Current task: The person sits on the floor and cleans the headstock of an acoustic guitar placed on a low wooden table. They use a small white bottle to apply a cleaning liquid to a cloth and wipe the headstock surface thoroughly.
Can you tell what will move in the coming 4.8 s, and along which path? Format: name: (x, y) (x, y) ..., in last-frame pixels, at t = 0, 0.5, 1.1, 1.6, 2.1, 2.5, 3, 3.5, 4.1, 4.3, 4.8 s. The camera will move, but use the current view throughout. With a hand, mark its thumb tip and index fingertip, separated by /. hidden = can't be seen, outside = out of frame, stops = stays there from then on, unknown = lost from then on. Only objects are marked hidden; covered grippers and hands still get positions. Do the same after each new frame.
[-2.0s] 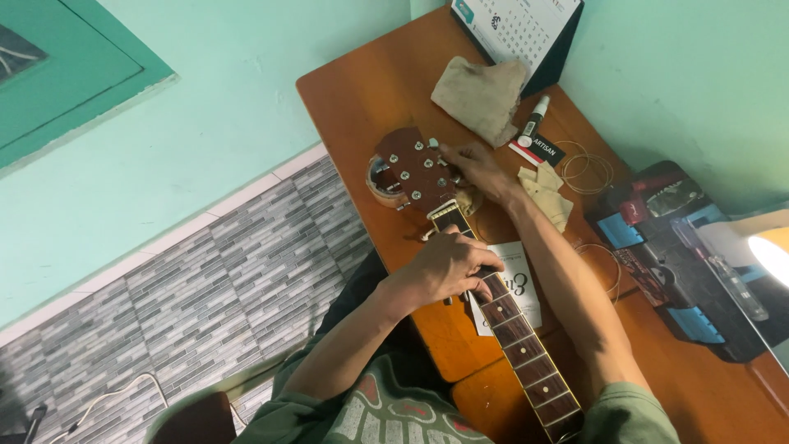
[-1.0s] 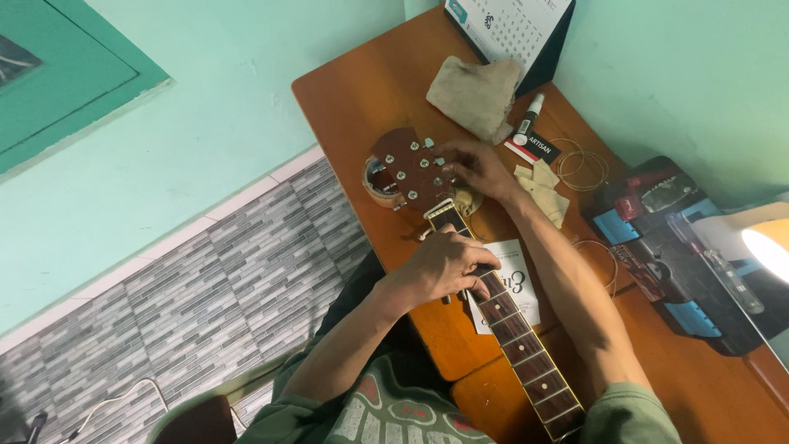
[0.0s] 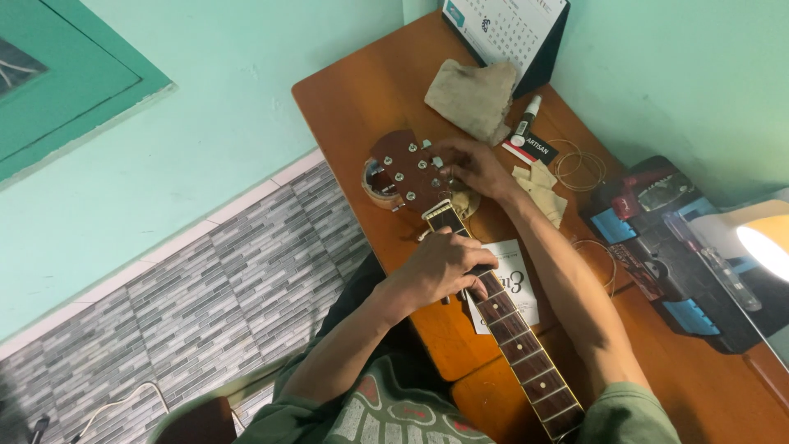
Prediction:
left hand: (486, 296)/(497, 267) (486, 295)/(496, 265) (485, 294)/(496, 265) (484, 296)/(496, 267) (485, 295)/(496, 268) (485, 295)/(496, 266) (485, 295)/(499, 267) (484, 295)/(496, 266) (485, 292)/(494, 266) (488, 301)/(494, 279) (380, 435)/(404, 389)
right hand: (427, 176)/(423, 151) (428, 172)/(423, 156) (436, 166)/(427, 157) (432, 163)/(427, 159) (433, 163)/(426, 159) (431, 170)/(428, 152) (436, 172)/(430, 155) (434, 174)/(427, 156) (433, 171)/(425, 156) (433, 168)/(428, 152) (434, 156)/(445, 176)

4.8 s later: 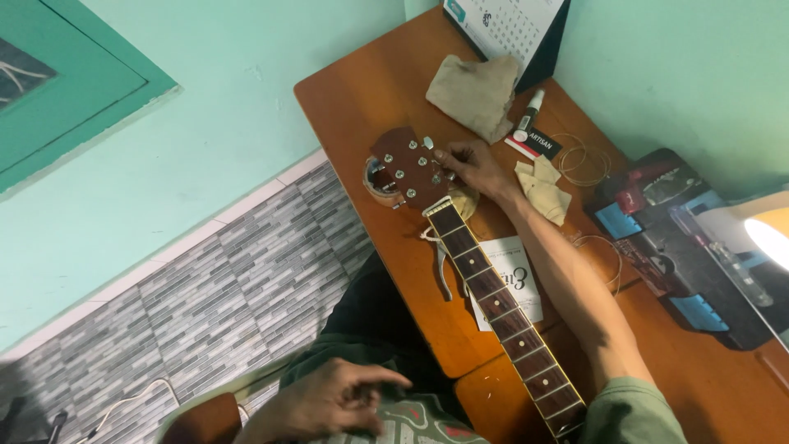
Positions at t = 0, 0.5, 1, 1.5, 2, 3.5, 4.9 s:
thin steel guitar string: hidden hidden (515, 272) (503, 274) (492, 261) (495, 267) (497, 268)
left hand: (382, 431)/(407, 386) (418, 288)/(427, 273) (509, 281)/(503, 277) (513, 283)/(514, 272) (494, 266)/(502, 264) (489, 272)/(513, 256) (489, 274)/(512, 261)
right hand: (436, 153)/(447, 173) (435, 155)/(445, 171) (433, 151)/(442, 169) (433, 155)/(438, 162) (449, 171)/(446, 167) (447, 179)/(443, 168) (449, 171)/(446, 167)

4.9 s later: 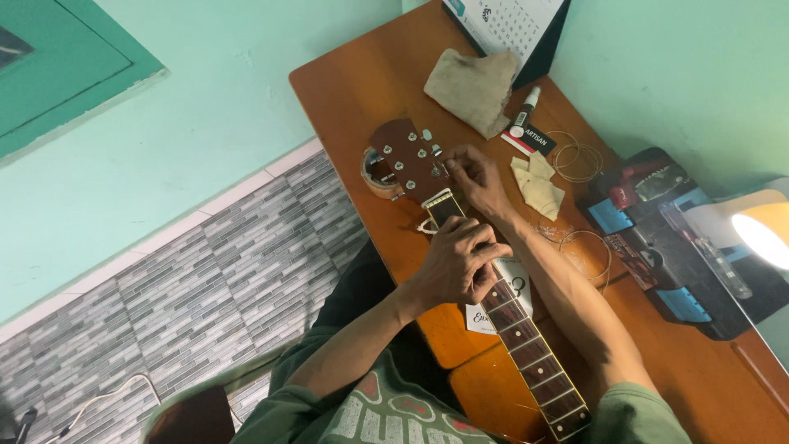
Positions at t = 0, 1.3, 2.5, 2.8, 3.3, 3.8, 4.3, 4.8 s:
thin steel guitar string: (493, 260) (484, 250) stops
left hand: (486, 266)/(509, 253) (476, 248)/(494, 240) (472, 247)/(489, 242) (476, 247)/(481, 248) (475, 247)/(487, 245) stops
right hand: (446, 163)/(443, 160) (446, 179)/(446, 168) (452, 156)/(445, 178) (437, 172)/(436, 170) (448, 174)/(439, 116) (477, 144)/(480, 138) (441, 181)/(438, 167) (437, 184)/(441, 168)

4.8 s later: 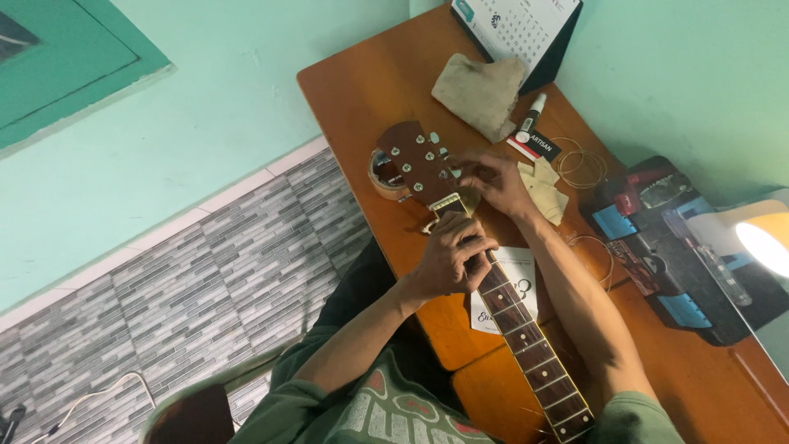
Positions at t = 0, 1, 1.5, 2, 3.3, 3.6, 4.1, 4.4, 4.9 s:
right hand: (446, 186)/(450, 170) (471, 160)/(468, 135) (467, 170)/(469, 171) (450, 191)/(449, 174) (448, 172)/(449, 154) (453, 173)/(447, 160) (448, 157)/(453, 181) (452, 167)/(458, 175) (454, 182)/(452, 169)

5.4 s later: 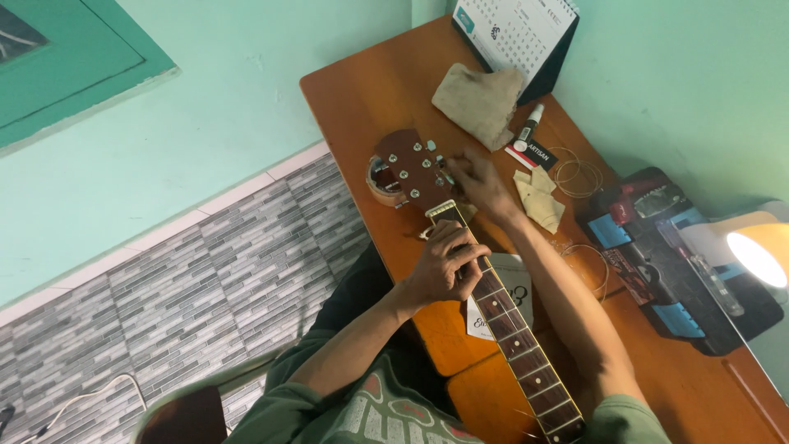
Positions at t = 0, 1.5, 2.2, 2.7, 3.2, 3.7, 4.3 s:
right hand: (445, 165)/(445, 164) (447, 168)/(445, 172) (447, 186)/(441, 176) (447, 178)/(439, 163) (454, 181)/(456, 142) (449, 191)/(450, 169) (447, 177)/(455, 190)

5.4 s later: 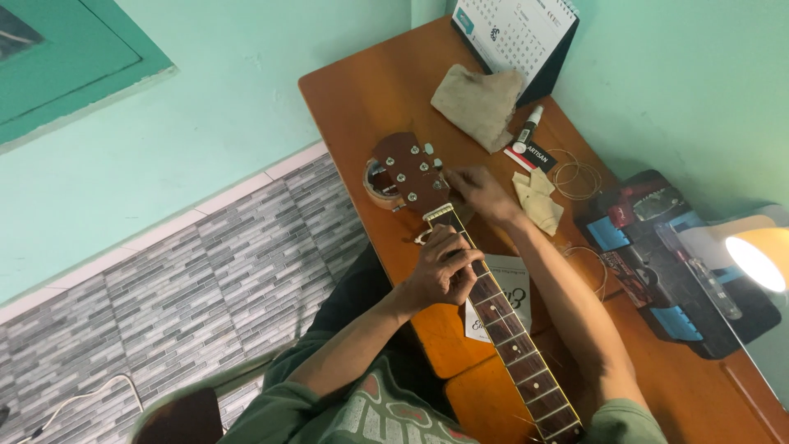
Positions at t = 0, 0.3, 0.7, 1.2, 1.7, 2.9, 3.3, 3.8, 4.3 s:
left hand: (465, 262)/(484, 261) (466, 261)/(482, 261) (466, 260)/(483, 261) (466, 261)/(484, 259) (467, 261)/(483, 260) (471, 382)/(485, 383) outside/(516, 432) outside (453, 378)/(447, 372)
right hand: (447, 176)/(452, 196) (449, 190)/(443, 175) (445, 185)/(437, 175) (447, 183)/(442, 177) (442, 185)/(440, 175) (444, 172)/(455, 195) (455, 165)/(457, 180) (453, 171)/(454, 177) (488, 230)/(492, 214)

